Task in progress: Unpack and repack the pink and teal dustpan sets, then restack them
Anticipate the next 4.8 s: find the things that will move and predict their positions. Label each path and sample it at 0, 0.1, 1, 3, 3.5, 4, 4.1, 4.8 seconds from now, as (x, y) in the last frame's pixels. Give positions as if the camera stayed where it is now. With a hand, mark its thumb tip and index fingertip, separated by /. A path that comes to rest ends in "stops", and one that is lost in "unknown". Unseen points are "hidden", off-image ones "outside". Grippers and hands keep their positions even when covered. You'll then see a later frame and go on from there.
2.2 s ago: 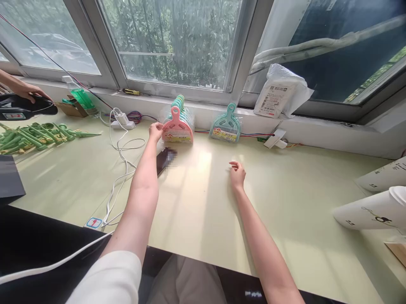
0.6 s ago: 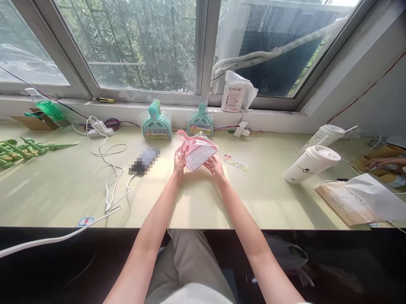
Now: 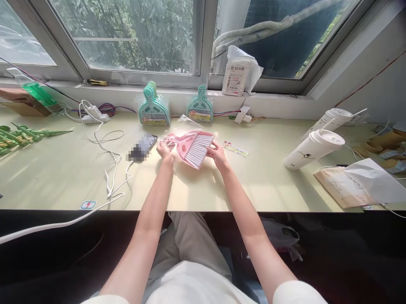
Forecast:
pink dustpan: (192, 147) (194, 146) (202, 141) (208, 156) (208, 153) (196, 140) (198, 138) (190, 140)
pink hand brush: (193, 148) (196, 147) (201, 143) hidden hidden (196, 142) (198, 142) (191, 141)
colorful paper label: (235, 149) (235, 149) (235, 149) (235, 149) (235, 149) (235, 149) (235, 149) (223, 143)
clear plastic bag: (180, 132) (176, 131) (134, 146) stops
left hand: (161, 139)/(165, 139) (156, 140)/(161, 137) (196, 142)/(194, 135) (189, 152)/(194, 148) (191, 154)/(196, 153) unknown

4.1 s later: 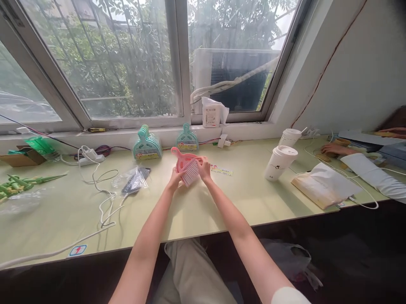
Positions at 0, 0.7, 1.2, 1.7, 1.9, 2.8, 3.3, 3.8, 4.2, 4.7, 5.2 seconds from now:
pink hand brush: (188, 169) (183, 170) (186, 166) (186, 166) (188, 167) (192, 172) (189, 170) (186, 172) (189, 164) (190, 162) (192, 161)
colorful paper label: (221, 171) (210, 167) (192, 166) (193, 169) (195, 169) (199, 170) (196, 170) (191, 173) (193, 168) stops
clear plastic bag: (131, 181) (131, 181) (131, 181) (131, 181) (131, 181) (146, 176) (162, 163) (172, 165) (177, 155) (188, 158) (192, 158)
left hand: (188, 170)/(185, 164) (177, 168)/(173, 163) (186, 169)/(181, 162) (191, 172)/(184, 161) (184, 170)/(176, 163) (167, 170)/(168, 164) (171, 168)/(173, 159) (175, 169)/(178, 162) (168, 162)/(161, 160) (183, 166)/(181, 158) (188, 169)/(185, 165)
right hand: (198, 161)/(197, 159) (205, 169)/(205, 167) (186, 174)/(184, 168) (194, 170)/(195, 167) (196, 170)/(197, 167) (200, 171)/(201, 168) (196, 171)/(197, 167) (191, 174)/(192, 171) (195, 170)/(196, 168) (195, 168)/(198, 167) (198, 168)/(200, 165)

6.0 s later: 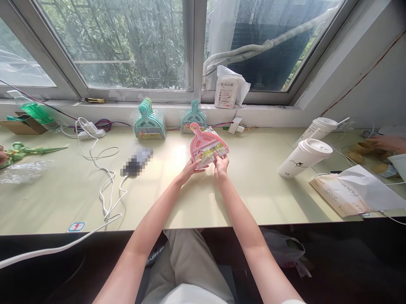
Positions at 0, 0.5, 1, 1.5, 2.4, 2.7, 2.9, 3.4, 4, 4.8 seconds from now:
pink dustpan: (207, 147) (187, 147) (182, 148) (182, 150) (189, 152) (195, 152) (196, 153) (197, 154) (195, 148) (192, 123)
pink hand brush: (207, 148) (187, 147) (182, 148) (182, 150) (189, 152) (195, 152) (196, 153) (197, 155) (195, 149) (192, 124)
colorful paper label: (211, 155) (191, 152) (186, 153) (185, 155) (190, 157) (196, 158) (197, 159) (197, 161) (196, 155) (192, 131)
clear plastic bag: (207, 144) (187, 147) (182, 149) (182, 150) (189, 153) (195, 153) (196, 153) (197, 154) (195, 147) (192, 122)
left hand: (201, 158)/(202, 152) (183, 153)/(182, 144) (176, 154)/(176, 147) (176, 155)/(178, 150) (180, 157)/(182, 153) (188, 160)/(189, 153) (191, 162)/(191, 155) (189, 155)/(191, 155) (189, 158)/(185, 153) (182, 132)/(180, 127)
right hand: (213, 151)/(217, 149) (198, 154)/(195, 154) (208, 158)/(199, 152) (203, 160)/(198, 160) (208, 152)/(208, 154) (213, 150)/(212, 153) (213, 151)/(213, 152) (212, 155)/(209, 151) (205, 155)/(209, 147) (201, 130)/(205, 123)

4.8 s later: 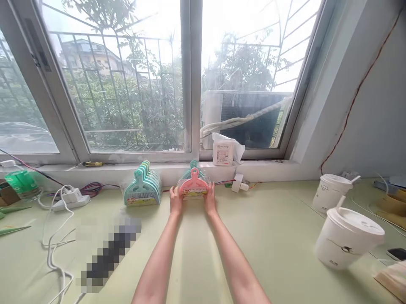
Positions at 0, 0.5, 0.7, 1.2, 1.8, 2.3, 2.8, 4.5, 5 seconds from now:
teal dustpan: (141, 191) (141, 191) (141, 191) (141, 191) (141, 191) (142, 192) (151, 195) (207, 231) (205, 228)
teal hand brush: (141, 192) (141, 192) (141, 192) (141, 192) (141, 192) (143, 193) (151, 196) (207, 231) (205, 228)
colorful paper label: (141, 201) (141, 201) (141, 201) (141, 201) (141, 201) (143, 203) (150, 206) (217, 245) (213, 241)
clear plastic bag: (141, 190) (141, 190) (141, 190) (141, 190) (141, 190) (143, 191) (152, 193) (155, 192) (128, 236)
left hand: (183, 195)/(181, 188) (182, 187)/(178, 182) (180, 186)/(173, 181) (157, 200)/(156, 190) (117, 211)/(117, 204) (134, 197)/(127, 195) (142, 199)/(141, 200) (125, 203)/(132, 197) unknown
right hand: (204, 192)/(208, 183) (202, 186)/(212, 179) (201, 186)/(208, 177) (200, 221)/(187, 219) (195, 256)/(185, 261) (197, 251)/(188, 252) (200, 253)/(189, 252) (217, 236)/(217, 229) (214, 232)/(216, 231)

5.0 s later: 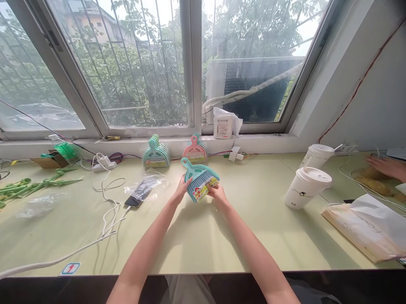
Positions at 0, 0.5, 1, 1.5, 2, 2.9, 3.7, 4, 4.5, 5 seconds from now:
teal dustpan: (200, 180) (201, 185) (203, 191) (189, 195) (210, 193) (203, 187) (190, 180) (190, 182) (193, 181) (198, 184)
teal hand brush: (200, 180) (199, 186) (199, 193) (227, 202) (209, 192) (200, 190) (191, 182) (190, 182) (193, 182) (198, 184)
colorful paper label: (206, 188) (237, 177) (245, 181) (245, 181) (245, 181) (245, 181) (216, 184) (197, 183) (199, 185) (204, 186)
right hand: (207, 184)/(209, 184) (245, 182)/(243, 178) (204, 180)/(204, 185) (224, 192)/(227, 193) (206, 187)/(206, 186) (201, 177)/(204, 177) (219, 182)/(218, 180) (198, 184)/(198, 175) (200, 187)/(207, 176) (205, 187)/(207, 183)

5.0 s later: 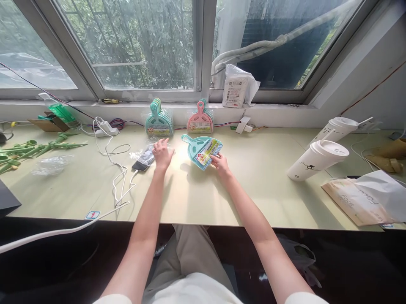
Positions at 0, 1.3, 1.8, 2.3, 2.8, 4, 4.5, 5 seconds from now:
teal dustpan: (203, 151) (206, 146) (211, 145) (212, 143) (206, 142) (200, 150) (206, 150) (199, 150)
teal hand brush: (203, 151) (206, 146) (211, 145) (212, 143) (206, 142) (200, 150) (206, 150) (199, 150)
clear plastic bag: (149, 154) (199, 136) (204, 141) (207, 140) (206, 140) (200, 150) (205, 151) (198, 151)
right hand: (209, 155)/(211, 152) (211, 154)/(214, 152) (214, 154)/(217, 154) (216, 152)/(219, 150) (212, 151)/(215, 148) (214, 154)/(211, 155) (217, 154)/(218, 153) (217, 155)/(215, 152)

